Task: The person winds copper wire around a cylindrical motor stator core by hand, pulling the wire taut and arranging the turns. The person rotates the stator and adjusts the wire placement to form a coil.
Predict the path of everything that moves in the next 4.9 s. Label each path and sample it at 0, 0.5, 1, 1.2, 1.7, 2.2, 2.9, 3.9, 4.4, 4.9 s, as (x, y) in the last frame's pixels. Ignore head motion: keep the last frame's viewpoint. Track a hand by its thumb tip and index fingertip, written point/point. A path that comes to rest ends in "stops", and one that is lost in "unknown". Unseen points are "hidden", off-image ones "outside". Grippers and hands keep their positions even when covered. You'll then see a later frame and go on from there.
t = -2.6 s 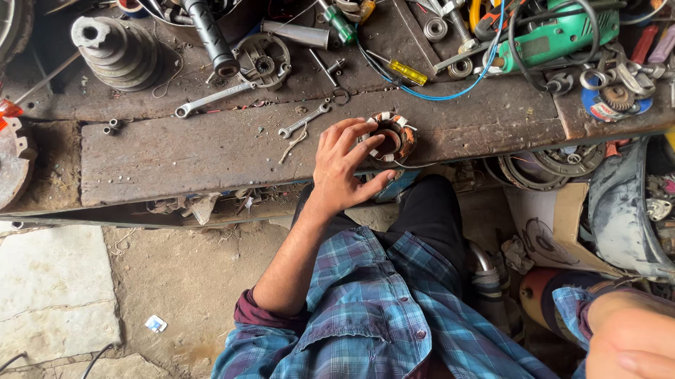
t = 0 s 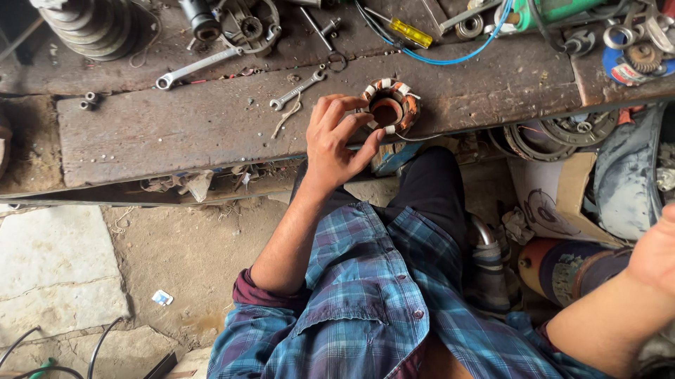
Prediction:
white binding string: (418, 139) (418, 139) (418, 139) (418, 139) (418, 139) (410, 135) (400, 173) (394, 168) (387, 172) (385, 167)
thin copper wire piece: hidden hidden hidden hidden hidden hidden hidden hidden (349, 176) (385, 215)
smartphone: hidden hidden outside (674, 113) hidden hidden hidden hidden hidden hidden
left hand: (380, 130)/(370, 119) (384, 126)/(374, 114) (385, 129)/(375, 116) (388, 128)/(379, 114) (391, 134)/(381, 112) (388, 140)/(394, 119) (387, 141)/(390, 115) (414, 228)/(412, 197) (405, 233)/(406, 189) (349, 181)/(368, 196)

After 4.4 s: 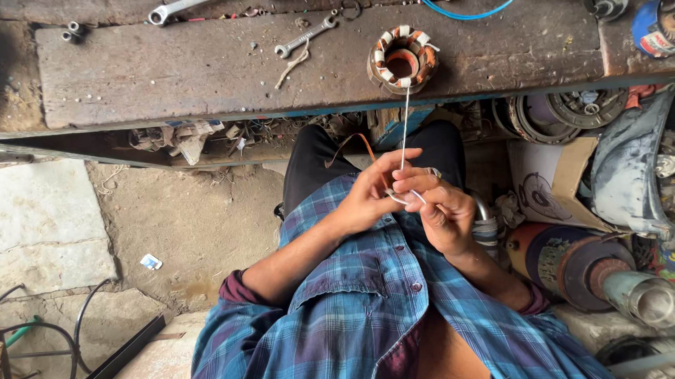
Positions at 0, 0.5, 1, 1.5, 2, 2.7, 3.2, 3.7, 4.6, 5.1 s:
copper-wound motor stator: (403, 60) (403, 60) (403, 60) (403, 60) (403, 60) (414, 51) (414, 48) (409, 55) stops
white binding string: (405, 132) (401, 127) (401, 123) (405, 117) (425, 116) (425, 116) (399, 93) (375, 109) (373, 114) (404, 107)
thin copper wire piece: (359, 138) (393, 182) (404, 153) (426, 175) (448, 95) (460, 90) (430, 74) (424, 76) (409, 57) (421, 61)
left hand: (413, 201)/(418, 156) (359, 144)/(377, 161) (412, 167)/(406, 188) (413, 167)/(410, 182) (422, 310)/(436, 307) (414, 90)/(413, 65) (421, 91)/(415, 85) (414, 105)/(421, 97) (380, 123)/(392, 119) (373, 135)/(381, 136)
right hand: (426, 207)/(411, 208) (400, 199)/(391, 199) (433, 152)/(436, 143) (428, 151)/(428, 146) (441, 49)/(448, 44) (437, 54)/(440, 45) (445, 62)/(450, 54) (441, 43)/(444, 39) (419, 44)/(418, 35) (427, 40)/(428, 36)

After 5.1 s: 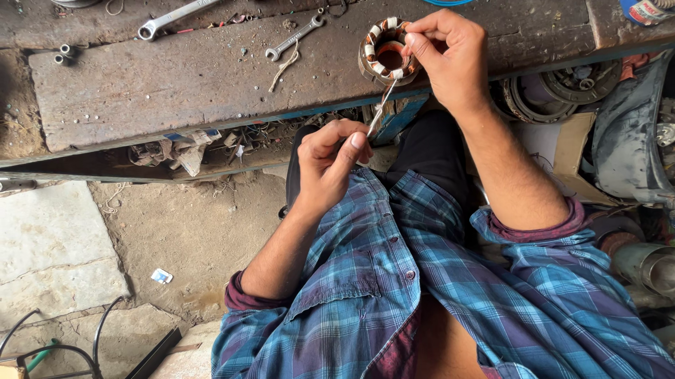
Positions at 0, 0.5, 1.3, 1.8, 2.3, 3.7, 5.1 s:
white binding string: (380, 107) (378, 114) (371, 116) (368, 111) (392, 109) (417, 94) (437, 77)
thin copper wire piece: (404, 55) (408, 48) (400, 57) hidden hidden (383, 102) hidden
left hand: (360, 134)/(369, 134) (358, 135)/(364, 136) (363, 151)/(363, 144) (349, 139)/(350, 135) (366, 131)/(363, 133) (369, 47)/(374, 56) (423, 134)/(430, 86)
right hand: (408, 33)/(408, 29) (416, 26)/(416, 30) (406, 39)/(405, 36) (396, 56)/(402, 56) (387, 53)/(381, 62) (385, 96)/(395, 94) (436, 161)/(441, 162)

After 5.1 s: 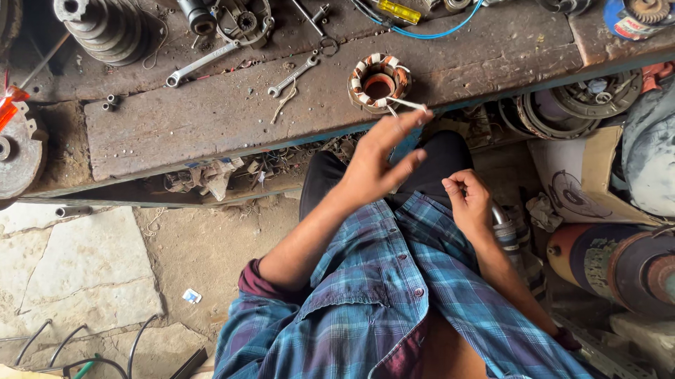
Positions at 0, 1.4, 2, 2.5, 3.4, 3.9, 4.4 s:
white binding string: (406, 104) (428, 153) (415, 134) (399, 110) (390, 118) (401, 133) (396, 119)
left hand: (420, 154)/(423, 110) (398, 116)/(394, 98) (395, 117)/(389, 98) (393, 120)/(392, 88) (371, 112)/(381, 94) (373, 111)/(382, 92) (393, 115)/(390, 65)
right hand: (444, 181)/(450, 182) (464, 216)/(469, 215) (446, 179)/(445, 164) (394, 157)/(395, 163) (382, 140)/(390, 129) (395, 160)/(391, 169) (442, 129)/(445, 160)

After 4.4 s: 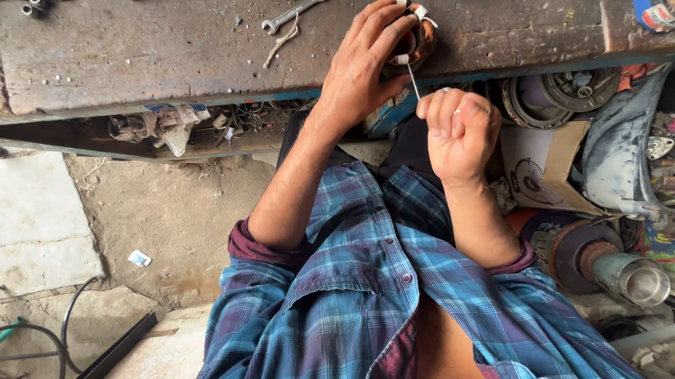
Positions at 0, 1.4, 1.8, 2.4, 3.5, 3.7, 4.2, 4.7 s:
copper-wound motor stator: (407, 36) (385, 45) (396, 38) (391, 38) (392, 32) stops
white binding string: (415, 83) (426, 48) (443, 26) outside (357, 29) (354, 36) (354, 58) outside
left hand: (404, 78)/(415, 16) (411, 90)/(401, 46) (391, 29)/(381, 36) (378, 16)/(381, 5) (362, 3)/outside (364, 2)/(368, 3) (377, 10)/outside (369, 20)/(373, 16)
right hand: (469, 101)/(460, 136) (565, 31)/outside outside outside (418, 1)/outside (414, 11)/(414, 9) (388, 45)/(388, 11) (427, 76)/(437, 82)

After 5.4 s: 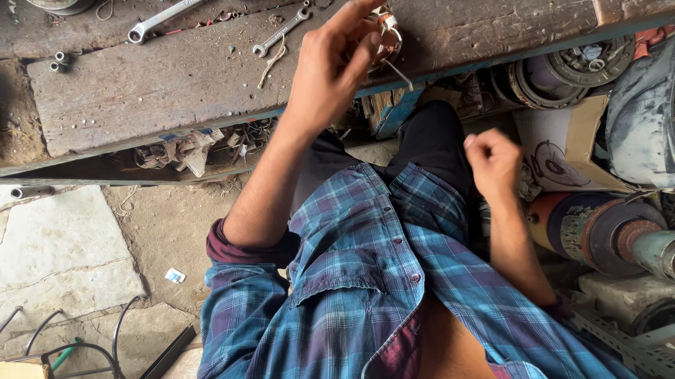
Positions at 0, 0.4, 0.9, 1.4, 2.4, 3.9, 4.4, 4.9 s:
white binding string: (397, 72) (407, 101) (408, 102) (400, 121) (361, 103) (366, 88) stops
thin copper wire piece: hidden (448, 166) (455, 191) (467, 232) (424, 112) (415, 91) (408, 68) (407, 69)
left hand: (372, 39)/(381, 6) (356, 59)/(359, 46) (416, 176)/(413, 145) (443, 231)/(444, 194) (395, 146)/(387, 139) (372, 126)/(369, 122) (374, 129)/(370, 126) (377, 130)/(374, 124)
right hand: (466, 141)/(470, 150) (461, 182)/(463, 188) (521, 206)/(512, 207) (549, 245)/(547, 248) (415, 64)/(416, 52) (410, 35)/(408, 35) (406, 11)/(405, 7) (408, 13)/(405, 6)

